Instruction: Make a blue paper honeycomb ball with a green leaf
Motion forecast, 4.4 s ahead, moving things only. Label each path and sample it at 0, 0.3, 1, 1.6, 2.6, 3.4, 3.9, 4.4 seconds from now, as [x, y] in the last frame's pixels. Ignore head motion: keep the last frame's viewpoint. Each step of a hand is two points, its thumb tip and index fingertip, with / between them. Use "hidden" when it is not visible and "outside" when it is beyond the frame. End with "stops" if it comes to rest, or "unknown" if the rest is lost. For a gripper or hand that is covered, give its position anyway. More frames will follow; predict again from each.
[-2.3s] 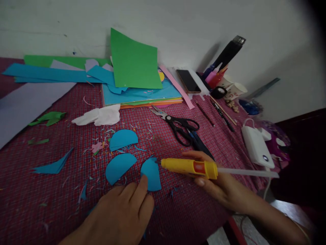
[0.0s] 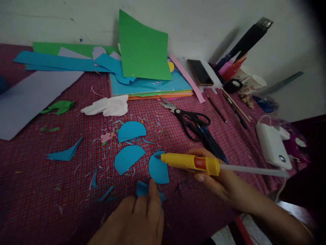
yellow hot glue gun: [194, 163] [192, 168] [202, 186] [205, 171] [228, 129] stops
blue paper semicircle: hidden hidden [147, 191] [149, 191] [161, 194] [157, 169] [159, 167] [160, 168]
right hand: [193, 177]/[185, 159] [193, 180]/[185, 163] [202, 199]/[191, 177] [203, 182]/[195, 169] [226, 136]/[228, 117] [182, 167]/[172, 167] [182, 170]/[170, 169] [180, 171]/[168, 168]

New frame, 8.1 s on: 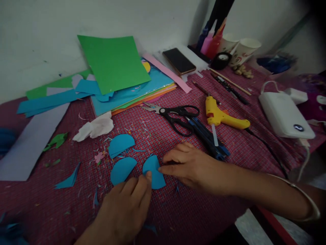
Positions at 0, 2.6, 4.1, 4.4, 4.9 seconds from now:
yellow hot glue gun: [219, 116] [211, 156] [191, 158] [190, 161] [188, 158]
blue paper semicircle: [123, 169] [144, 199] [164, 199] stops
left hand: [138, 189]/[150, 176] [134, 199]/[149, 202] [141, 204]/[153, 201] [141, 206]/[154, 203] [139, 206]/[154, 202]
right hand: [174, 174]/[158, 173] [205, 173]/[196, 162] [181, 173]/[188, 166] [180, 176]/[191, 170] [179, 170]/[186, 167]

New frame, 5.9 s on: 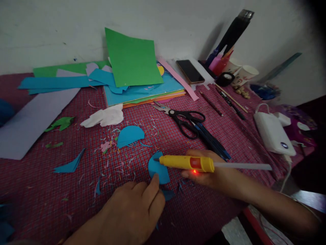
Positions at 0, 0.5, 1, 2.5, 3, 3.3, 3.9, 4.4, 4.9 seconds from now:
yellow hot glue gun: [190, 163] [193, 178] [202, 170] [199, 176] [191, 168] [198, 172] [190, 161] [191, 157] [191, 163]
blue paper semicircle: [168, 195] [163, 197] [161, 189] [157, 208] [157, 207] [157, 206] [156, 203] stops
left hand: [149, 199]/[158, 198] [146, 205]/[154, 207] [143, 196]/[151, 197] [132, 215]/[136, 216] [138, 213]/[145, 210] [138, 210]/[149, 204] [139, 213]/[141, 218] stops
right hand: [180, 172]/[188, 171] [184, 189]/[197, 185] [192, 181]/[205, 179] [188, 189]/[201, 185] [181, 180]/[189, 177] [188, 186]/[196, 181] [182, 175]/[187, 171] [182, 167]/[180, 163] [182, 174]/[187, 171]

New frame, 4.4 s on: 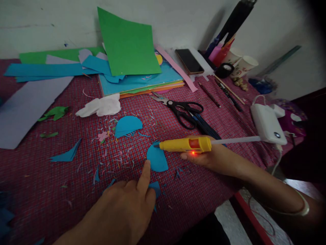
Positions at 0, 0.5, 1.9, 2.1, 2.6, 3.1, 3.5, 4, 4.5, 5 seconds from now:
yellow hot glue gun: [188, 145] [188, 150] [196, 154] [203, 160] [193, 153] [194, 153] [227, 143] [231, 140] [221, 118] [224, 122]
blue paper semicircle: [155, 189] [155, 188] [155, 185] [155, 185] [156, 185] [156, 185] [153, 182] [141, 157] [153, 168] [161, 183]
left hand: [137, 197]/[139, 203] [135, 197]/[141, 203] [134, 197]/[141, 201] [133, 198]/[141, 200] [134, 199]/[141, 202] [134, 198]/[140, 200] [128, 191]/[141, 191] [129, 165]/[137, 154] [134, 175]/[146, 170] [137, 199]/[154, 192]
right hand: [179, 155]/[178, 151] [179, 161]/[184, 159] [188, 168]/[190, 164] [197, 173]/[201, 168] [184, 165]/[191, 161] [186, 165]/[192, 162] [214, 153]/[210, 144] [220, 147]/[219, 131] [228, 125]/[224, 115] [161, 174]/[167, 174]

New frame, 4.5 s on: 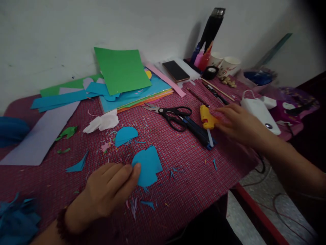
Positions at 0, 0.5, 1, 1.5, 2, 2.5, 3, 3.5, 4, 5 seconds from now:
blue paper semicircle: [145, 169] [153, 181] [145, 160] [151, 160] stops
left hand: [128, 175]/[140, 171] [131, 194]/[147, 189] [124, 170]/[136, 167] [135, 170]/[143, 167] [137, 167]/[144, 166] [139, 167]/[145, 166] [139, 168]/[145, 167] [140, 167]/[145, 168] [139, 168]/[145, 171] [138, 177]/[153, 169]
right hand: [215, 124]/[210, 116] [154, 174]/[159, 174] [169, 158]/[162, 160] [169, 159]/[160, 161] [169, 160]/[158, 160] [168, 160]/[158, 160] [168, 160]/[158, 161] [169, 159]/[158, 159] [169, 160]/[155, 158] [169, 165]/[157, 166]

